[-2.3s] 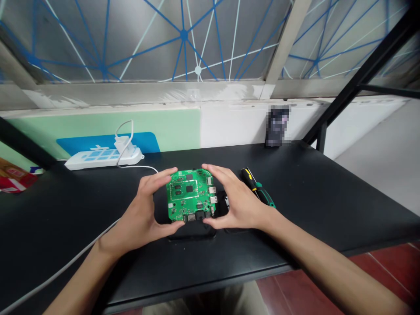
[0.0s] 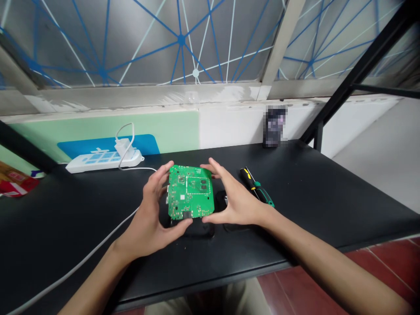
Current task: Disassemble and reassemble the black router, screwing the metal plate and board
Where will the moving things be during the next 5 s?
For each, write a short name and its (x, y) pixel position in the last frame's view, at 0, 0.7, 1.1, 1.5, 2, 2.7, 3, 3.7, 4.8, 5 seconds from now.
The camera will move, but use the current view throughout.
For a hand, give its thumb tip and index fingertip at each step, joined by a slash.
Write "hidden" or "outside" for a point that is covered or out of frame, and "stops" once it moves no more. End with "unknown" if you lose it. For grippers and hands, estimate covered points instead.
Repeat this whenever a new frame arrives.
green circuit board: (190, 192) (192, 194) (191, 194) (192, 195) (192, 196) (176, 200) (183, 204) (194, 194) (191, 198) (190, 199)
left hand: (188, 216)/(166, 167) (188, 213)/(178, 172) (187, 213)/(177, 176) (188, 215)/(179, 177) (191, 211)/(186, 177) (191, 221)/(153, 178) (189, 229)/(165, 170) (188, 216)/(173, 170) (183, 219)/(176, 175) (181, 222)/(176, 176)
right hand: (205, 225)/(210, 158) (206, 221)/(209, 160) (206, 224)/(209, 160) (207, 224)/(207, 162) (200, 220)/(204, 170) (203, 236)/(209, 159) (202, 241)/(202, 164) (205, 219)/(211, 157) (217, 199)/(212, 159) (216, 206)/(207, 164)

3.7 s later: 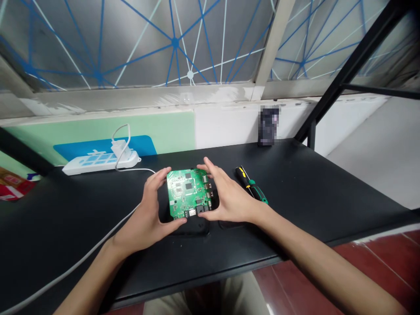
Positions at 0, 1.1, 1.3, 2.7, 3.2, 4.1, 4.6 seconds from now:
green circuit board: (189, 192) (187, 196) (185, 198) (187, 200) (188, 205) (186, 212) (186, 214)
left hand: (184, 215)/(168, 170) (179, 217)/(172, 174) (177, 221)/(171, 175) (177, 239)/(170, 177) (177, 234)/(174, 181) (172, 236)/(178, 194) (175, 237)/(180, 198)
right hand: (201, 216)/(205, 157) (212, 197)/(206, 158) (211, 204)/(202, 163) (210, 210)/(199, 169) (210, 214)/(196, 174) (205, 223)/(192, 184) (204, 205)/(192, 188)

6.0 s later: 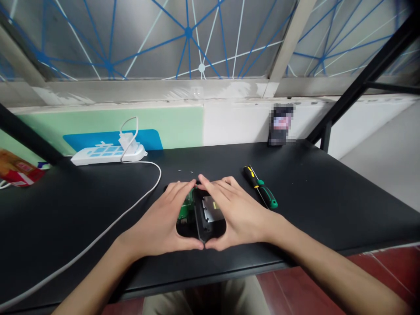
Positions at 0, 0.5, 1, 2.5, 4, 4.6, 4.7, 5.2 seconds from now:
black router cover with label and metal plate: (210, 213) (206, 209) (202, 207) (199, 197) (202, 188) (194, 186) (197, 186) (201, 188)
left hand: (203, 247)/(200, 181) (200, 239)/(196, 181) (187, 232)/(193, 181) (190, 223)/(182, 175) (208, 213)/(203, 160) (202, 221)/(184, 153) (201, 221)/(186, 157) (195, 213)/(193, 160)
right hand: (207, 251)/(199, 176) (203, 245)/(201, 172) (212, 242)/(201, 173) (212, 225)/(211, 159) (206, 236)/(229, 152) (206, 224)/(215, 150) (209, 222)/(218, 150) (212, 214)/(220, 151)

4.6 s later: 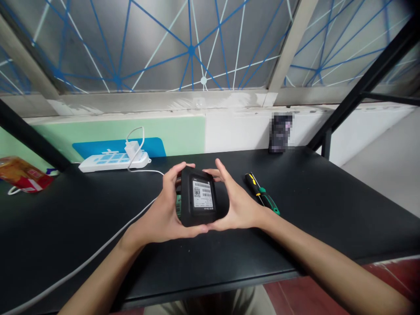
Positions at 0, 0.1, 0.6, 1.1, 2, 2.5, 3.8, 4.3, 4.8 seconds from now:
black router cover with label and metal plate: (199, 196) (201, 195) (205, 196) (205, 196) (203, 197) (190, 206) (191, 210) stops
left hand: (206, 230)/(188, 164) (204, 229)/(190, 167) (199, 221)/(197, 169) (199, 220)/(199, 171) (199, 220)/(199, 169) (185, 233)/(185, 182) (188, 240)/(185, 194) (187, 239)/(185, 191) (184, 233)/(184, 190)
right hand: (210, 232)/(218, 159) (212, 230)/(220, 159) (215, 222)/(222, 161) (215, 225)/(222, 162) (212, 225)/(219, 163) (202, 239)/(198, 171) (203, 240)/(196, 180) (203, 240)/(196, 183) (201, 241)/(196, 185)

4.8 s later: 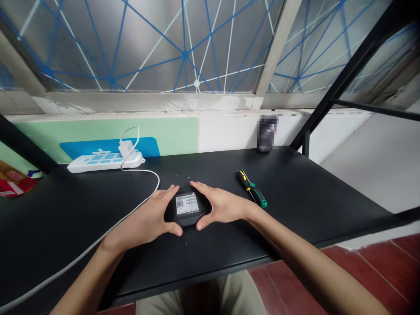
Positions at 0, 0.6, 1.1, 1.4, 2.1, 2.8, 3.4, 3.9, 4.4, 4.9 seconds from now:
black router cover with label and metal plate: (188, 206) (187, 205) (188, 205) (188, 205) (188, 205) (188, 205) (188, 205) (190, 214) stops
black router base shell: (189, 225) (189, 225) (189, 225) (189, 225) (189, 225) (189, 225) (189, 225) (193, 232) stops
yellow and black screwdriver: (245, 183) (245, 183) (245, 183) (245, 183) (248, 187) (223, 159) (222, 163) (215, 172) stops
small silver screw: hidden hidden (204, 184) (204, 184) (204, 184) (204, 184) (204, 184) (198, 196) stops
left hand: (181, 227)/(179, 188) (182, 230)/(180, 191) (183, 228)/(180, 191) (184, 227)/(181, 191) (183, 228)/(179, 190) (186, 230)/(183, 192) (185, 235)/(187, 194) (188, 229)/(190, 206) stops
right hand: (197, 233)/(191, 182) (196, 234)/(191, 184) (220, 185)/(219, 167) (248, 179)/(252, 174) (235, 178)/(235, 174) (229, 151)/(232, 143) (230, 153)/(232, 147) (224, 156)/(225, 154) (223, 158)/(224, 154) (224, 159)/(224, 150)

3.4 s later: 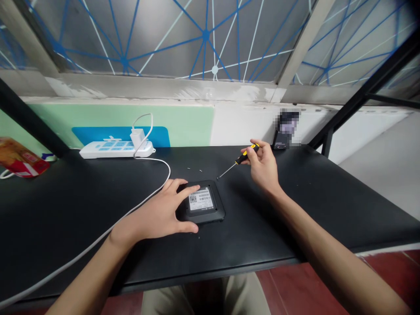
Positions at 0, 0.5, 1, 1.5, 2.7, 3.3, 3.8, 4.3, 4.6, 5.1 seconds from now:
black router cover with label and metal plate: (201, 200) (203, 208) (204, 208) (203, 208) (204, 209) (194, 197) stops
black router base shell: (207, 221) (211, 229) (212, 229) (212, 228) (211, 230) (202, 216) stops
yellow and black screwdriver: (241, 157) (234, 166) (235, 166) (237, 165) (228, 162) (234, 171) (232, 176) (231, 176) (233, 176) (236, 177)
small silver screw: (218, 179) (212, 191) (211, 191) (212, 191) hidden hidden hidden hidden hidden hidden
small silver screw: (201, 171) (201, 171) (201, 171) (201, 171) (200, 170) (208, 196) (208, 204) stops
left hand: (197, 229)/(199, 187) (202, 224)/(203, 200) (202, 224)/(202, 199) (202, 224)/(203, 199) (199, 239)/(202, 196) (192, 221)/(190, 184) stops
right hand: (248, 148)/(250, 141) (242, 151)/(241, 148) (241, 152)/(241, 148) (244, 153)/(243, 144) (233, 159)/(239, 154) (240, 157)/(239, 153) (237, 163)/(237, 157) (237, 163)/(236, 157) (239, 162)/(238, 155) (242, 166)/(241, 155)

